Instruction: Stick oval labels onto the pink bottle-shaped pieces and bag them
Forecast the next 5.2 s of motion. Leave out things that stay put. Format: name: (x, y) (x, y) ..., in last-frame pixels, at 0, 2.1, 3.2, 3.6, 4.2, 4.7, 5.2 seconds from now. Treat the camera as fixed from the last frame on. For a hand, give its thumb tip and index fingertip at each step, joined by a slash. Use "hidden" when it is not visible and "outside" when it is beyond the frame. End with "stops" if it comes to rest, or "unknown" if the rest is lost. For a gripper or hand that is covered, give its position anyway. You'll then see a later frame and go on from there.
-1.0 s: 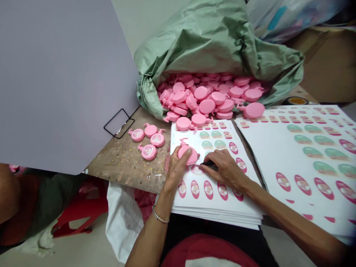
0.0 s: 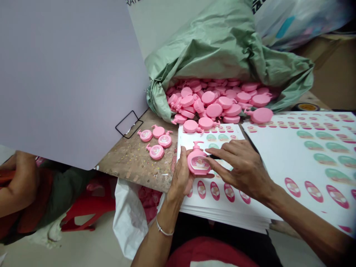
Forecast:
pink bottle-shaped piece: (198, 162) (198, 160) (198, 160) (201, 163) (151, 140) stops
pink bottle-shaped piece: (191, 126) (191, 126) (191, 126) (191, 126) (190, 125) (193, 163) (186, 151)
black tweezers: (215, 156) (217, 157) (215, 155) (232, 133) (195, 121) (207, 150) (199, 164)
pink oval label: (200, 163) (200, 162) (199, 162) (201, 163) (168, 148) (149, 140) (149, 140)
left hand: (184, 146)/(201, 147) (184, 145)/(196, 145) (180, 141)/(201, 144) (211, 163)/(208, 157) (156, 136)/(152, 135) (191, 154)/(198, 157) (191, 145)/(191, 145)
right hand: (208, 158)/(207, 153) (211, 159)/(210, 152) (208, 157)/(208, 152) (217, 144)/(217, 126) (189, 129)/(197, 122) (209, 164)/(198, 144) (198, 163)/(199, 167)

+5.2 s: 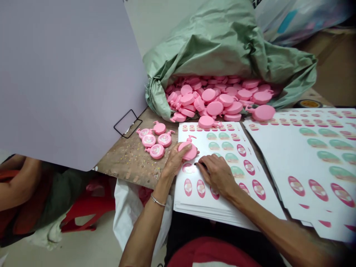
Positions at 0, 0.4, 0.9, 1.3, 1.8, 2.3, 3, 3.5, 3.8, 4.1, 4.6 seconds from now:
pink bottle-shaped piece: (187, 151) (188, 150) (189, 151) (194, 154) (195, 154) (195, 154) (195, 160) (158, 136) stops
pink bottle-shaped piece: (206, 122) (206, 122) (206, 122) (206, 122) (206, 122) (206, 122) (206, 122) (208, 121) (207, 157) (179, 170) (185, 175)
black tweezers: (200, 164) (200, 165) (221, 149) (217, 149) (216, 149) (217, 149) (219, 135) (220, 123) (243, 147) (270, 178) (274, 179)
pink oval label: (188, 168) (188, 168) (199, 150) (196, 152) (195, 153) (196, 153) (196, 157) hidden hidden hidden hidden
left hand: (192, 145)/(192, 144) (192, 143)/(192, 144) (183, 139)/(191, 140) (180, 139)/(197, 141) (181, 139)/(198, 140) (182, 138)/(199, 140) (203, 161)/(199, 150) (175, 139)/(170, 129) (219, 159)/(216, 153) (187, 163)/(182, 159) (193, 170)/(185, 164)
right hand: (199, 163)/(201, 167) (195, 165)/(200, 165) (209, 148)/(207, 145) (207, 150)/(205, 146) (205, 151)/(204, 147) (206, 150)/(204, 148) (205, 144)/(212, 126) (217, 125)/(218, 124) (232, 151)/(227, 149) (255, 175)/(266, 170) (263, 181)/(274, 173)

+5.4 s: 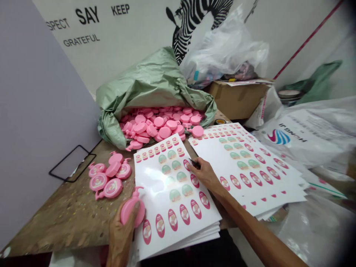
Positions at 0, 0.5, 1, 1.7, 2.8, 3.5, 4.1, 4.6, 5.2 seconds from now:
pink bottle-shaped piece: (132, 212) (145, 203) (141, 194) (151, 185) stops
black tweezers: (195, 164) (270, 154) (178, 188) (173, 189) (175, 193) (169, 179) stops
white sheet of oval labels: (170, 188) (246, 167) (226, 170) stops
pink oval label: hidden (162, 196) (162, 196) (162, 196) (160, 199) (151, 184) stops
left hand: (139, 202)/(134, 199) (147, 194)/(148, 188) (144, 183)/(146, 181) (151, 178)/(155, 176) (143, 176)/(152, 175) (138, 177)/(152, 171) (136, 178)/(151, 171) stops
right hand: (187, 165)/(189, 164) (260, 152)/(260, 154) (174, 189)/(175, 187) (171, 189)/(173, 190) (168, 195)/(173, 193) (160, 181)/(157, 176) stops

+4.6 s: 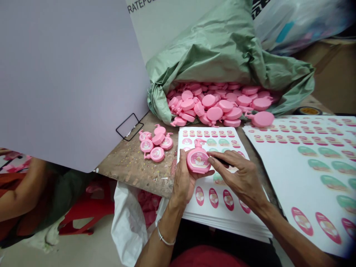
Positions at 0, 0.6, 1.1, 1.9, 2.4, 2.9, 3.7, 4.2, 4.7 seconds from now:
pink bottle-shaped piece: (199, 160) (200, 160) (200, 160) (199, 159) (198, 160) (197, 159) (193, 159) (164, 153) (147, 170)
pink bottle-shaped piece: (263, 119) (263, 119) (263, 119) (263, 119) (263, 119) (263, 119) (263, 119) (268, 112) (222, 141)
black tweezers: (221, 160) (222, 160) (222, 160) (228, 161) (225, 162) (223, 161) (215, 159) (266, 120) (231, 145)
pink oval label: (199, 159) (200, 160) (200, 159) (201, 158) (199, 159) (197, 158) (193, 158) (164, 152) (148, 168)
left hand: (183, 149)/(200, 148) (184, 150)/(200, 147) (186, 150)/(201, 148) (185, 150)/(199, 148) (184, 150)/(196, 147) (183, 151)/(189, 145) (195, 154)/(194, 149) (164, 149)/(162, 148) (210, 161)/(203, 140)
right hand: (210, 160)/(208, 154) (211, 159)/(208, 154) (211, 158)/(208, 153) (211, 158)/(208, 152) (210, 159)/(207, 152) (208, 158)/(206, 152) (207, 157)/(212, 147) (243, 129)/(259, 120) (220, 142)/(223, 142)

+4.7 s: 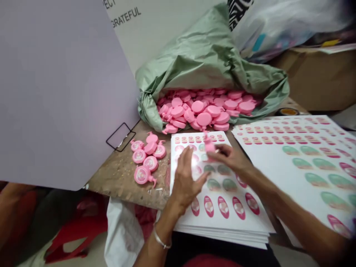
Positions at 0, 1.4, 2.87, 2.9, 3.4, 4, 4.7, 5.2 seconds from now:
pink bottle-shaped piece: (210, 148) (175, 168) (174, 168) (174, 168) (173, 167) (186, 175) stops
black tweezers: (220, 151) (194, 186) (194, 181) (194, 181) (205, 175) (206, 170) stops
pink oval label: (181, 183) (181, 183) (181, 184) (181, 184) (188, 178) (188, 173) stops
left hand: (201, 169)/(193, 148) (176, 161)/(178, 161) (175, 161)/(179, 161) (175, 161)/(179, 161) (174, 160)/(177, 158) (175, 163)/(186, 162) stops
right hand: (209, 148)/(213, 147) (190, 183)/(191, 185) (190, 180)/(191, 181) (189, 180)/(191, 181) (193, 176)/(195, 173) (196, 172)/(195, 165) stops

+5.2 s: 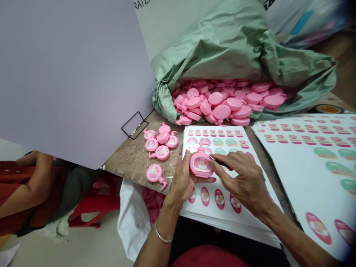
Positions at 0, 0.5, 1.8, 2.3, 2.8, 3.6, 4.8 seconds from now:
pink bottle-shaped piece: (202, 165) (200, 169) (152, 164) (156, 165) stops
pink bottle-shaped piece: hidden hidden hidden (198, 155) (196, 158) (193, 159) (201, 164)
black tweezers: (221, 162) (227, 149) (192, 116) (232, 149) (221, 159) stops
pink oval label: (203, 165) (201, 168) hidden (156, 164) stops
left hand: (190, 151)/(203, 152) (211, 171)/(207, 160) (165, 162)/(167, 156) (200, 146)/(199, 142) (198, 151)/(196, 149) (193, 151)/(194, 149) (190, 151)/(199, 150)
right hand: (212, 163)/(211, 157) (211, 159)/(217, 140) (192, 116)/(193, 114) (224, 150)/(221, 154) (220, 158)/(219, 160) (219, 160)/(220, 164) (213, 160)/(209, 158)

